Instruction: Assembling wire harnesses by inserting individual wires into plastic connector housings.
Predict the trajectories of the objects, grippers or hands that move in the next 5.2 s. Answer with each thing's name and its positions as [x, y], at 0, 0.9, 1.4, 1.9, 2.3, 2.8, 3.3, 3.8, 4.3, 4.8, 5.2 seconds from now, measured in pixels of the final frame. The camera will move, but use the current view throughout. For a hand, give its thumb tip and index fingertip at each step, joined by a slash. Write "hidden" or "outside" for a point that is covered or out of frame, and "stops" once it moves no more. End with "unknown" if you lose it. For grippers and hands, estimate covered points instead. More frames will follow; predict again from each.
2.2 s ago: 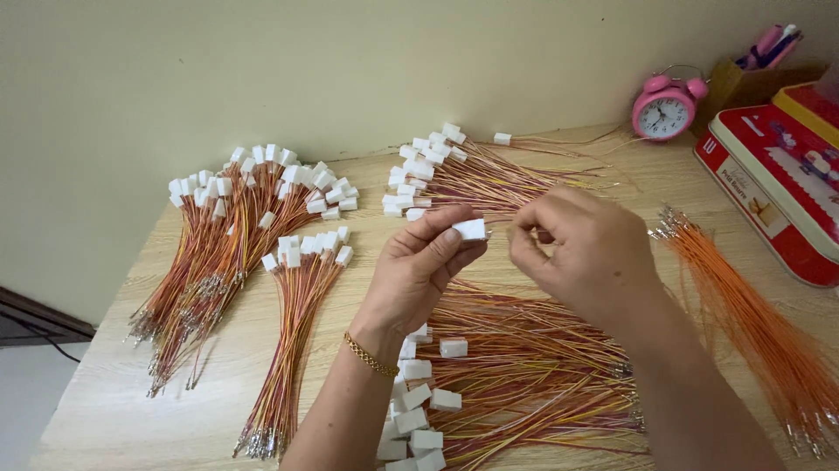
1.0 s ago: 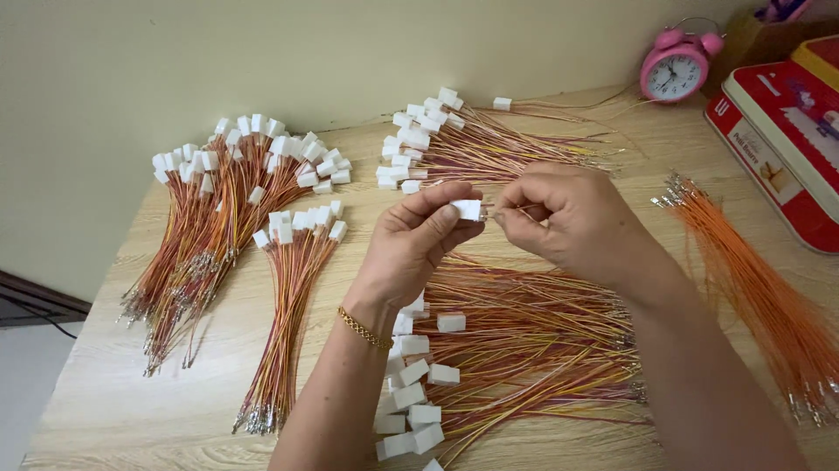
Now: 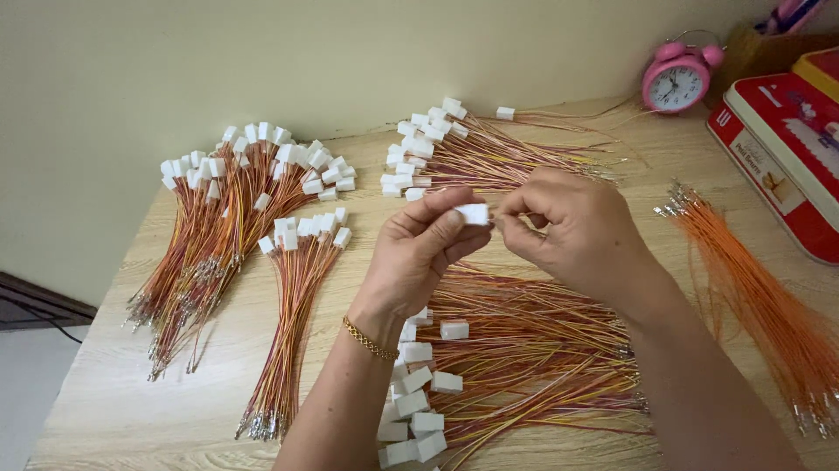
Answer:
white connector housing with wires: [473, 215] [415, 266] hidden hidden hidden hidden hidden hidden hidden hidden hidden
white connector housing with wires: hidden hidden hidden [404, 141] [452, 115] [425, 104] [443, 129] [445, 139] [431, 182] [420, 188] [393, 154]
single orange wire: hidden hidden hidden hidden hidden [705, 195] [745, 152] [813, 20] [501, 193] [513, 194] [517, 201]
left hand: [457, 219]/[465, 194] [398, 247]/[407, 233] [396, 195]/[400, 186] [413, 147]/[410, 131] [447, 120]/[447, 106] [424, 106]/[416, 91] [437, 134]/[438, 121] [432, 146]/[434, 127] [413, 189]/[417, 168] [426, 204]/[425, 187] [396, 174]/[394, 155]
right hand: [507, 226]/[507, 223] [601, 223]/[599, 212] [763, 168]/[778, 157] [704, 197]/[705, 202] [695, 193]/[700, 204] [702, 192]/[700, 196] [748, 143]/[741, 137] [812, 12]/[811, 24] [479, 196]/[477, 191] [500, 194]/[497, 190] [503, 202]/[503, 200]

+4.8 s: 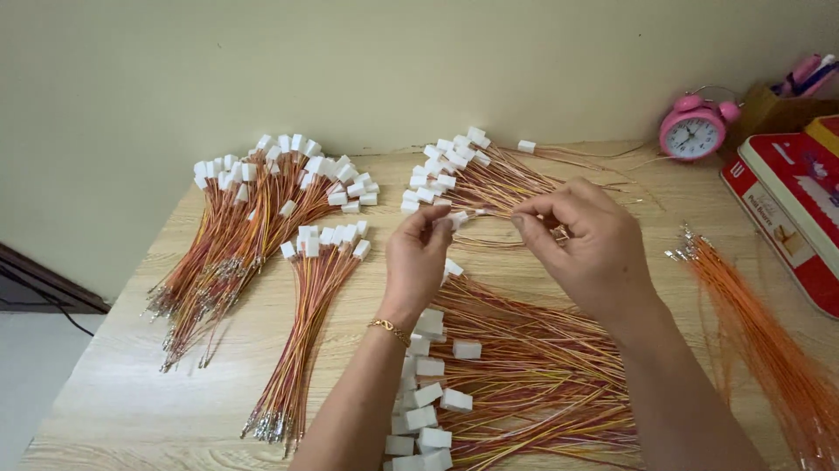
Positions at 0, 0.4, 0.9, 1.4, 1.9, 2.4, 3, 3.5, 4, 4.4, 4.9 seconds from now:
white connector housing with wires: [442, 207] [424, 173] [472, 207] [477, 213] [489, 224] [485, 225] [491, 231] [459, 203] [444, 263] hidden hidden
white connector housing with wires: hidden hidden hidden hidden hidden hidden hidden hidden hidden [418, 214] [437, 160]
single orange wire: [537, 221] [542, 228] [548, 228] [545, 228] [544, 238] [537, 239] [539, 243] [539, 226] hidden hidden hidden
left hand: [447, 222]/[447, 206] [425, 192]/[425, 174] [451, 207]/[460, 189] [460, 211]/[474, 191] [473, 220]/[483, 202] [472, 221]/[481, 203] [477, 226]/[486, 210] [444, 207]/[450, 187] [418, 249]/[424, 245] [415, 232]/[425, 225] [438, 175]/[439, 156]
right hand: [524, 220]/[522, 216] [528, 228]/[529, 227] [535, 221]/[537, 219] [539, 222]/[537, 222] [534, 226]/[534, 225] [521, 244]/[516, 236] [518, 248]/[512, 243] [531, 241]/[522, 219] [629, 270]/[622, 260] [744, 257]/[748, 252] [755, 269]/[785, 284]

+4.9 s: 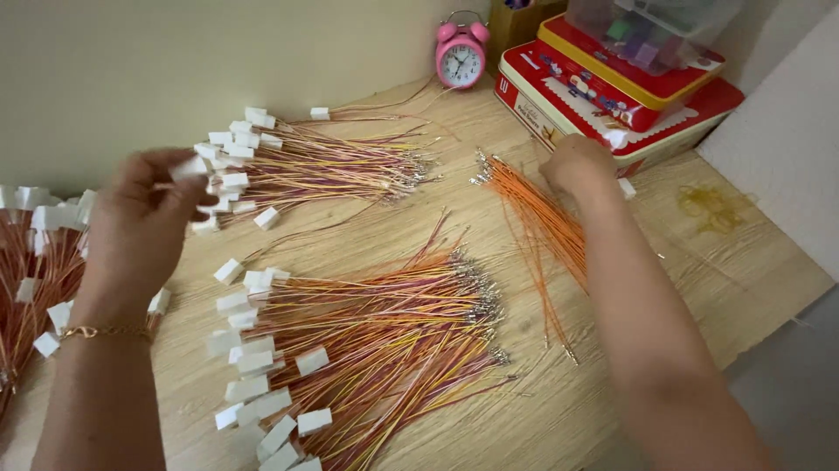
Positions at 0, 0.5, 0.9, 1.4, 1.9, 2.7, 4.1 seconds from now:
white connector housing with wires: [190, 169] [211, 200] [234, 221] [240, 229] [247, 232] [268, 235] [248, 299]
single orange wire: hidden [543, 118] [352, 163] [309, 218] [313, 222] [321, 234] hidden
left hand: [198, 186]/[192, 163] [197, 213]/[201, 190] [218, 232]/[224, 201] [232, 243]/[225, 200] [224, 239]/[237, 204] [247, 242]/[257, 212] [222, 288]/[216, 263]
right hand: [545, 171]/[568, 176] [546, 125]/[552, 126] [353, 166]/[339, 163] [301, 230]/[294, 219] [303, 227]/[304, 223] [304, 234]/[303, 230] [538, 125]/[548, 127]

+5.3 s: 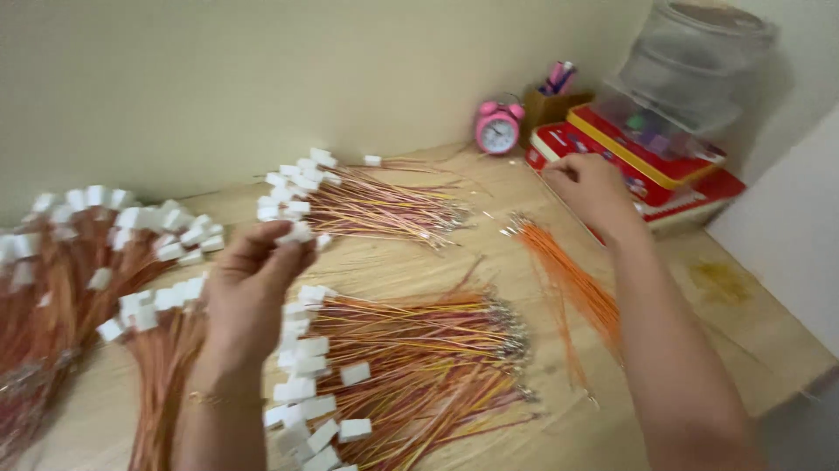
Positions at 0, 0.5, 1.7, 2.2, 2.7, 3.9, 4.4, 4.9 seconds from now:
white connector housing with wires: [296, 234] [278, 225] [272, 224] [334, 234] [331, 238] [337, 242] [257, 213] [328, 232]
single orange wire: [554, 174] [534, 180] [503, 185] [389, 217] [382, 241] [375, 238] [371, 239] [367, 240]
left hand: [289, 246]/[285, 224] [275, 243]/[263, 213] [271, 243]/[258, 212] [336, 246]/[331, 225] [325, 245]/[333, 238] [331, 251]/[338, 246] [241, 228]/[238, 229] [326, 245]/[331, 239]
right hand: [550, 180]/[552, 175] [529, 186]/[534, 193] [497, 194]/[494, 191] [379, 225]/[377, 221] [370, 248]/[368, 242] [367, 235]/[364, 244] [564, 199]/[575, 210] [355, 246]/[346, 243]

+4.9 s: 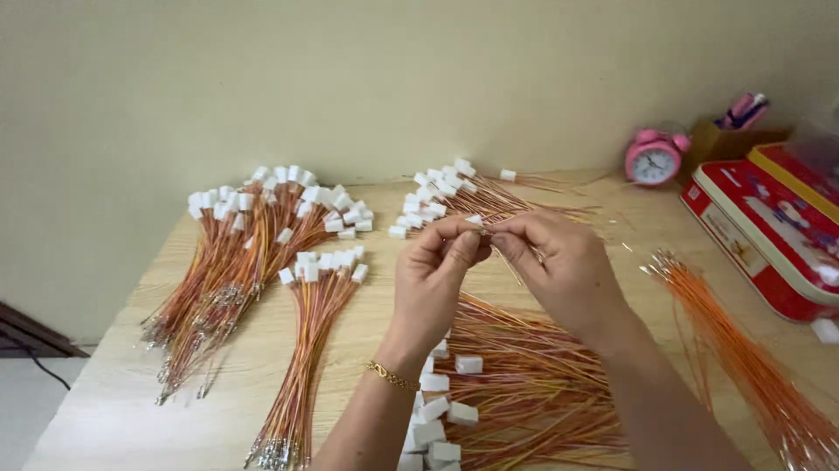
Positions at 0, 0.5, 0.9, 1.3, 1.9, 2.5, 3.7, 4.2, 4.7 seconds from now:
white connector housing with wires: [473, 222] [455, 232] [461, 233] [463, 236] [472, 243] [451, 232] hidden hidden hidden
white connector housing with wires: hidden hidden hidden hidden hidden hidden [423, 214] [438, 150] [414, 211]
single orange wire: [511, 235] [523, 246] [525, 250] [523, 251] [519, 257] [516, 246] hidden hidden hidden
single orange wire: hidden hidden hidden hidden hidden hidden hidden [675, 255] [704, 203]
left hand: [470, 234]/[475, 229] [445, 234]/[450, 210] [447, 235]/[457, 216] [449, 236]/[460, 218] [463, 245]/[468, 227] [442, 236]/[446, 214] [426, 217]/[420, 209] [436, 155]/[430, 136] [399, 220]/[400, 201]
right hand: [499, 239]/[491, 235] [516, 246]/[511, 237] [515, 252]/[512, 241] [515, 253]/[515, 248] [505, 257]/[507, 256] [501, 260]/[508, 219] [752, 273]/[755, 270] [673, 243]/[684, 249] [709, 219]/[701, 223]

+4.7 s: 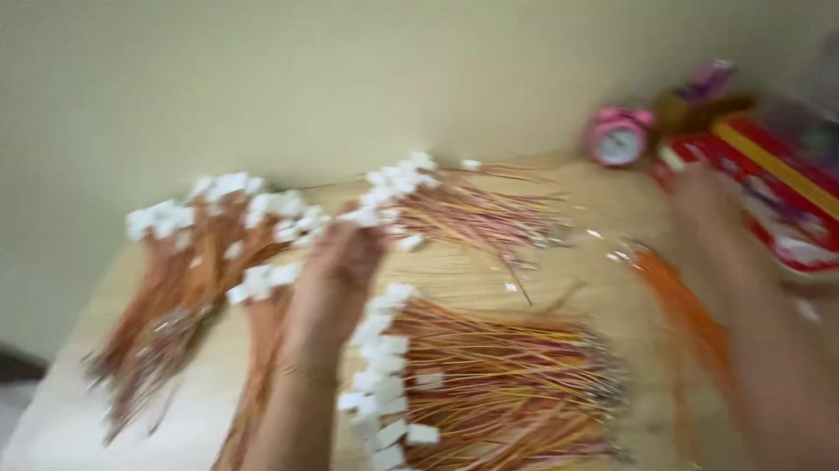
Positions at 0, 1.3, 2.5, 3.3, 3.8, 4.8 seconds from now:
white connector housing with wires: [363, 217] [409, 236] [419, 244] [425, 249] [426, 253] [369, 314]
single orange wire: [676, 183] [477, 247] [478, 255] [478, 260] [475, 267] hidden
left hand: [345, 229]/[348, 207] [394, 243]/[406, 227] [405, 248]/[416, 231] [410, 252]/[418, 241] [415, 255]/[424, 242] [359, 293]/[357, 275]
right hand: [681, 200]/[674, 204] [465, 253]/[466, 246] [468, 254]/[467, 254] [465, 254]/[467, 254] [462, 270]/[460, 264] [543, 306]/[536, 299]

